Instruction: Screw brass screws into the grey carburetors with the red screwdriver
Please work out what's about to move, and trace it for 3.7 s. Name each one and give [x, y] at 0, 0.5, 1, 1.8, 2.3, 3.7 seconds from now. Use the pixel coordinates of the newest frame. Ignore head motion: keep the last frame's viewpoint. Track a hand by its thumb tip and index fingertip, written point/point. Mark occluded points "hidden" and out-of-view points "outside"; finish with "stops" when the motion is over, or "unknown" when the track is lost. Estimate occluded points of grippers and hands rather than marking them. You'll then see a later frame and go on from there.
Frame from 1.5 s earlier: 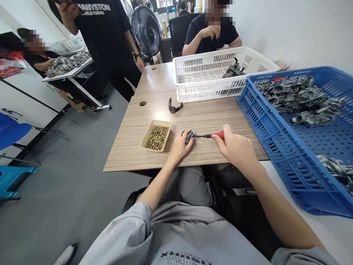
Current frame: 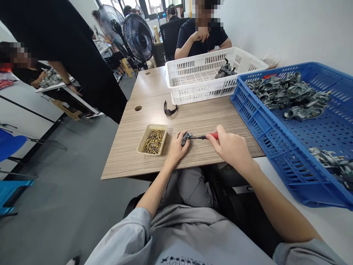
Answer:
red screwdriver: [208, 137] [206, 138] [206, 138] [207, 137] [207, 136] [201, 138]
grey carburetor: [186, 138] [185, 138] [186, 138] [186, 137] [186, 137] [173, 143]
right hand: [212, 137]/[217, 136] [208, 141]/[209, 137] [208, 141]/[209, 137] [209, 137]/[214, 136] [211, 137]/[214, 137] [190, 148]/[194, 132]

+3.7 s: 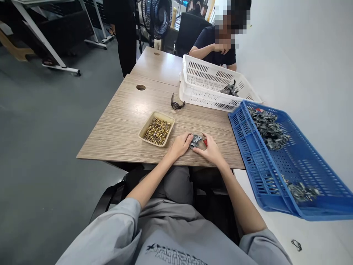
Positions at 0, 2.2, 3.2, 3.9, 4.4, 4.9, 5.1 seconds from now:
red screwdriver: [206, 142] hidden [269, 141] [256, 132] [241, 122] [197, 140] [199, 143]
grey carburetor: [196, 141] outside hidden hidden hidden hidden hidden
grey carburetor: hidden hidden hidden hidden [231, 119] [190, 136] [191, 136]
left hand: [192, 135]/[194, 136] [194, 138]/[192, 135] [192, 139]/[193, 136] [192, 141]/[192, 137] [196, 145]/[192, 131] [193, 146]/[193, 131] [191, 145]/[192, 130]

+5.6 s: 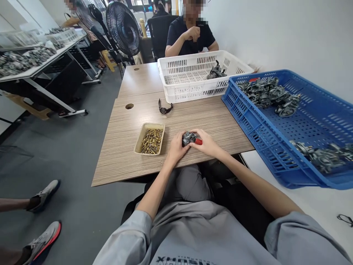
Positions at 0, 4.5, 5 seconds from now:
left hand: [190, 144]/[187, 132] [142, 147]/[143, 149] [144, 147]/[146, 147]

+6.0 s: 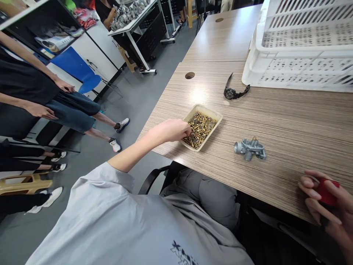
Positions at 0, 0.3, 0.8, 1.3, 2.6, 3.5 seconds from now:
left hand: [183, 132]/[186, 138] [179, 129]/[183, 134] [192, 138]/[194, 139] [196, 136]/[197, 137] [197, 140]/[198, 142] [246, 155]/[246, 153]
right hand: [317, 183]/[307, 176] [319, 184]/[307, 177] [317, 183]/[307, 176] [316, 184]/[307, 176] [319, 179]/[308, 171] [316, 176]/[306, 170]

